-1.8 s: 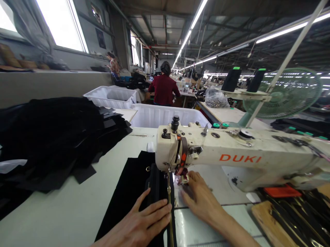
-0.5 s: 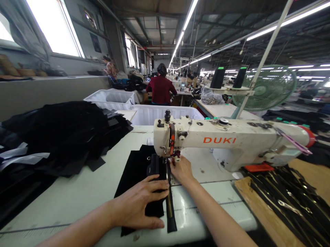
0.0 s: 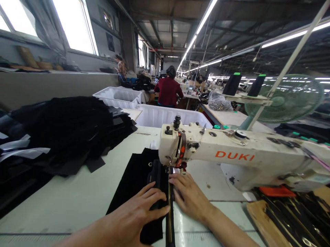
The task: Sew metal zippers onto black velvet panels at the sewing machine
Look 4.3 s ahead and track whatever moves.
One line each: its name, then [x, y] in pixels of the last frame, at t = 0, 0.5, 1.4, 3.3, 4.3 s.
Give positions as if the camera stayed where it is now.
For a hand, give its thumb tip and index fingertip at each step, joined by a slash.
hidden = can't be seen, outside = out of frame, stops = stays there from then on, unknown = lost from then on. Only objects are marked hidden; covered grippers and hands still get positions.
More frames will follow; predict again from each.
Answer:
black velvet panel: [138, 187] [141, 170] [142, 159] hidden [199, 182]
black zipper with gold metal teeth: [170, 209] [168, 194] [169, 182] hidden [168, 186]
black velvet panel: hidden hidden hidden [87, 134] [130, 183]
left hand: outside/[176, 212] [157, 221]/[173, 187] [160, 202]/[170, 176] [88, 135]/[89, 130] [158, 188]/[151, 200]

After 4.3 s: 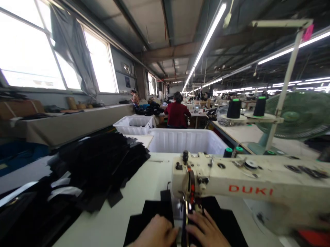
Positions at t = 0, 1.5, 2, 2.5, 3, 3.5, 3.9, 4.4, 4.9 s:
black velvet panel: [219, 221] hidden hidden [217, 226] outside [226, 245] [226, 243] [224, 238] [221, 228]
black zipper with gold metal teeth: [186, 226] hidden hidden [185, 233] outside outside outside outside outside
black velvet panel: [147, 221] hidden hidden [150, 222] [151, 242] [151, 238] [151, 237] [152, 234] [154, 225]

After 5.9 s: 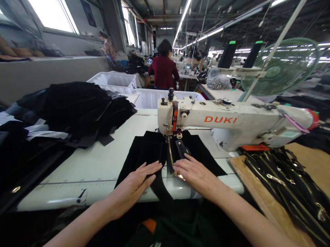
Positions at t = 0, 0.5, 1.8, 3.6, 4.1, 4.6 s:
black velvet panel: [197, 154] [195, 160] [194, 151] [193, 142] stops
black zipper with gold metal teeth: [172, 159] [169, 166] [169, 156] [169, 145] [167, 147] [166, 144]
black velvet panel: [144, 159] [141, 165] [141, 152] hidden [145, 138] [145, 135]
left hand: [155, 179]/[164, 166] [157, 190]/[171, 178] [163, 181]/[170, 165] unknown
right hand: [180, 173]/[171, 172] [175, 186]/[166, 176] [172, 167]/[168, 169] [168, 142]/[170, 136] [172, 147]/[166, 144] [170, 148]/[165, 144]

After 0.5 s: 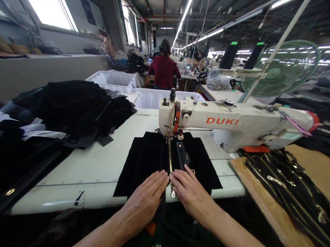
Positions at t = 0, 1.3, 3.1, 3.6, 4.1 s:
black velvet panel: [197, 161] [196, 151] [194, 142] stops
black zipper with gold metal teeth: [171, 166] [170, 156] [170, 145] [168, 147] [167, 144]
black velvet panel: [142, 165] [142, 152] hidden [145, 138] [146, 135]
left hand: [158, 191]/[172, 179] [164, 181]/[172, 165] unknown
right hand: [176, 187]/[167, 177] [173, 167]/[169, 169] [169, 142]/[170, 135] [173, 147]/[167, 144] [171, 148]/[166, 144]

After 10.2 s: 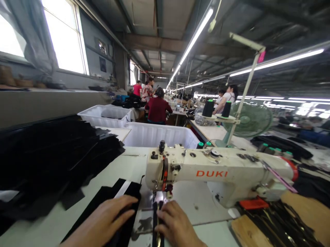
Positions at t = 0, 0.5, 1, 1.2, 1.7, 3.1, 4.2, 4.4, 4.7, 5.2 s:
black velvet panel with white label: [111, 209] [122, 197] [121, 227] [120, 243] [122, 233] [125, 224] [120, 237] outside [116, 244] outside
black zipper with gold metal teeth: [158, 226] [159, 229] [161, 232] outside outside [158, 236] outside outside [160, 242] outside
left hand: [134, 217]/[137, 206] [140, 191]/[138, 194] unknown

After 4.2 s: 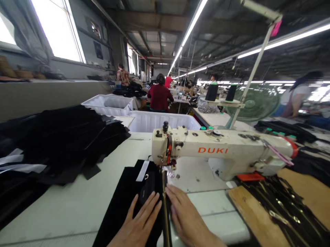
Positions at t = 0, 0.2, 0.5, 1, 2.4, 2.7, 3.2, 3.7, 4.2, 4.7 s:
black velvet panel with white label: [131, 199] [127, 207] [130, 202] [126, 208] [132, 203] [133, 190] [135, 188] [134, 189] [136, 187] [136, 186]
black zipper with gold metal teeth: [166, 209] [165, 219] [165, 202] [163, 207] [162, 206] [163, 197] [163, 198] [163, 198] [163, 194] [164, 199]
left hand: [155, 227]/[165, 201] outside/[161, 221] [137, 221]/[148, 203] [142, 237]/[157, 213] [150, 235]/[169, 226] [154, 218]/[172, 207] [155, 222]/[170, 198] [157, 225]/[173, 201] [159, 214]/[170, 201] outside/[170, 206]
right hand: [175, 210]/[164, 191] outside/[164, 223] [175, 237]/[164, 229] [169, 246]/[157, 241] [171, 190]/[158, 185] [171, 183]/[159, 177] [169, 181]/[166, 181] [173, 181]/[167, 184] [170, 179]/[168, 179] [166, 164]/[167, 161]

